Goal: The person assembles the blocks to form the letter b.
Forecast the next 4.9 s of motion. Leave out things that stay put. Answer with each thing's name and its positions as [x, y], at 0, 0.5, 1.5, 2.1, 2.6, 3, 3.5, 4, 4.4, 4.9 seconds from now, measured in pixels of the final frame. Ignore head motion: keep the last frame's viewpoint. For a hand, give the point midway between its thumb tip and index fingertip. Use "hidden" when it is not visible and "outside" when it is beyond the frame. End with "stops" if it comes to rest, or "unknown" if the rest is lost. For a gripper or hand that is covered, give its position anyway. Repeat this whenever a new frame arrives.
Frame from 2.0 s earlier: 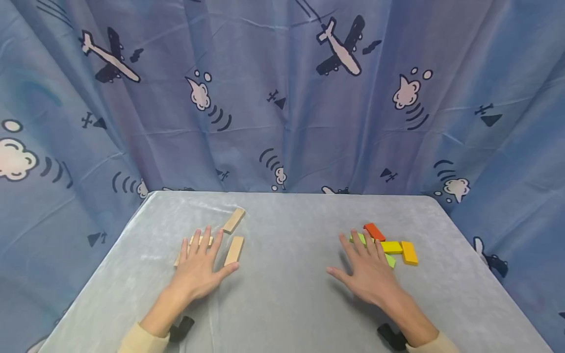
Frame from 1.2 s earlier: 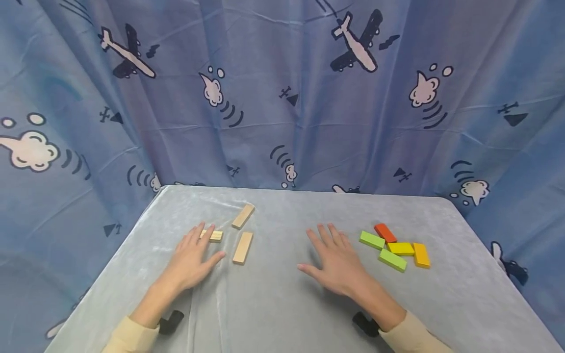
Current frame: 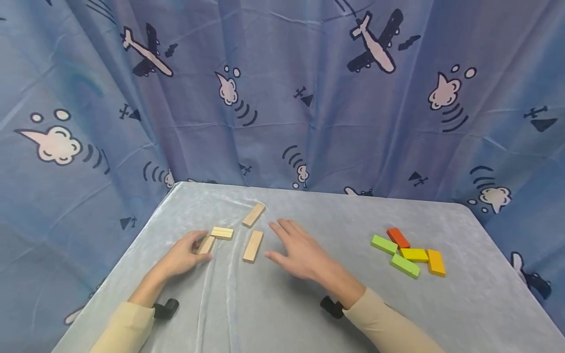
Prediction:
plain wooden block: [206, 246] [205, 246] [204, 246] [204, 246] [205, 246] [205, 247] [207, 246] [218, 240] [237, 238] [259, 237]
pale wooden block with striped grain: [222, 232] [222, 232] [220, 232] [220, 233] [221, 236] [221, 237] [233, 236] [254, 231] [276, 228] [295, 227]
left hand: [220, 242] [219, 244] [217, 245] [218, 245] [218, 246] [218, 247] [219, 246] [231, 240] [249, 239] [272, 238]
right hand: [277, 236] [264, 230] [236, 224] [231, 231] [228, 236] [229, 238] [241, 237] [263, 230] [285, 228] [303, 228]

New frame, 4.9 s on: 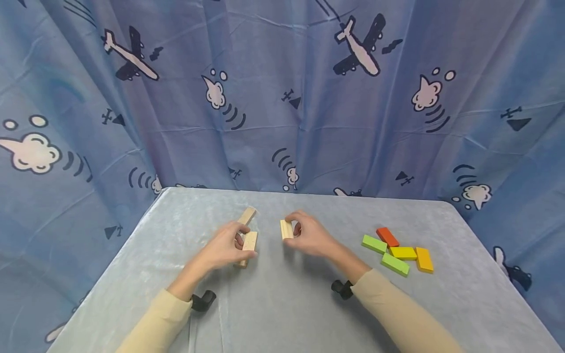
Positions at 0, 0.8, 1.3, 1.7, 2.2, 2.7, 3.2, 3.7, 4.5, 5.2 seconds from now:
plain wooden block: [250, 241] [282, 251] [294, 260] [297, 264] [296, 265] [297, 266] [297, 266] [297, 267] [297, 272] [296, 274]
pale wooden block with striped grain: [286, 229] [311, 237] [315, 238] [314, 236] [306, 236] [300, 240] [299, 243] [298, 244] [298, 249] [297, 251]
left hand: [263, 242] [294, 252] [306, 262] [309, 266] [307, 265] [306, 264] [305, 264] [305, 264] [303, 274] [303, 275]
right hand: [294, 230] [318, 236] [323, 238] [322, 237] [313, 236] [307, 241] [309, 243] [309, 245] [306, 254] [305, 256]

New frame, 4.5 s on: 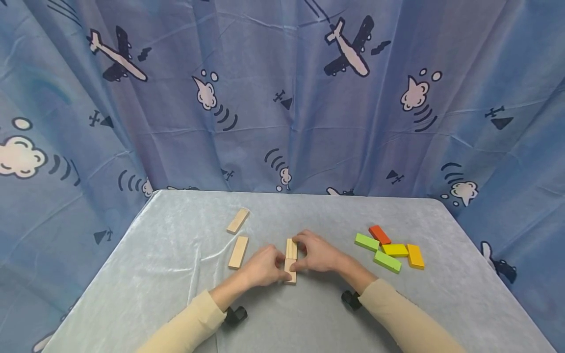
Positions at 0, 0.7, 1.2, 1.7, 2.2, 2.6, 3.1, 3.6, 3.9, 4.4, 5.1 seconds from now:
plain wooden block: [238, 252] [238, 252] [238, 252] [238, 252] [240, 252] [240, 251] [240, 251] [243, 251] [250, 249] [262, 245] [278, 232]
left hand: [297, 274] [297, 275] [282, 252] [257, 242] [252, 249] [253, 250] [252, 251] [256, 252] [262, 250] [275, 245] [290, 231]

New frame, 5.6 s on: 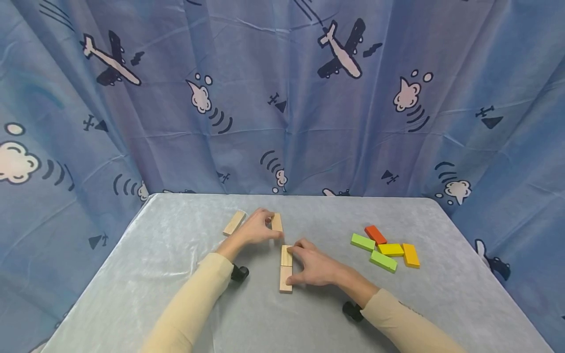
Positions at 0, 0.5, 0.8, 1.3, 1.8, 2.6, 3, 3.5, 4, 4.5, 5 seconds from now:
plain wooden block: [277, 225] [283, 227] [285, 229] [287, 231] stops
left hand: [289, 225] [294, 228] [297, 230] [298, 230] [299, 230] [296, 227] [286, 216] [267, 210] [253, 213] [251, 221] [251, 222]

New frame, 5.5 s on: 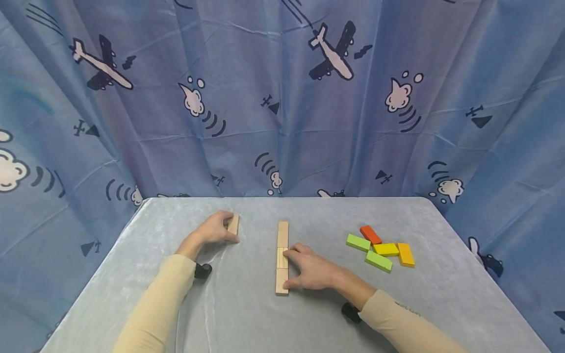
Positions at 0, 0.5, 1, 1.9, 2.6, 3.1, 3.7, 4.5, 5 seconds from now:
plain wooden block: [233, 226] [242, 223] [252, 220] [269, 210] [277, 204] [282, 206] [283, 210] stops
left hand: [246, 226] [255, 224] [264, 221] [282, 212] [290, 205] [295, 206] stops

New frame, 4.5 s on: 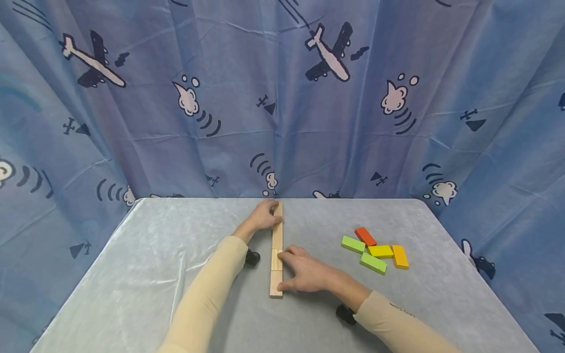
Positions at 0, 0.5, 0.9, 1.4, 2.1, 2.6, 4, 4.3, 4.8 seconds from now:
light green block: [373, 263] [373, 263] [373, 263] [373, 263] [373, 263] [374, 261] [355, 260] [341, 254] [319, 244]
left hand: [290, 209] [290, 210] [290, 213] [289, 217] [287, 228] [288, 235] [286, 243] stops
right hand: [286, 270] [286, 270] [297, 264] [320, 253] [354, 259] [375, 259] [368, 260] [353, 254] [331, 242]

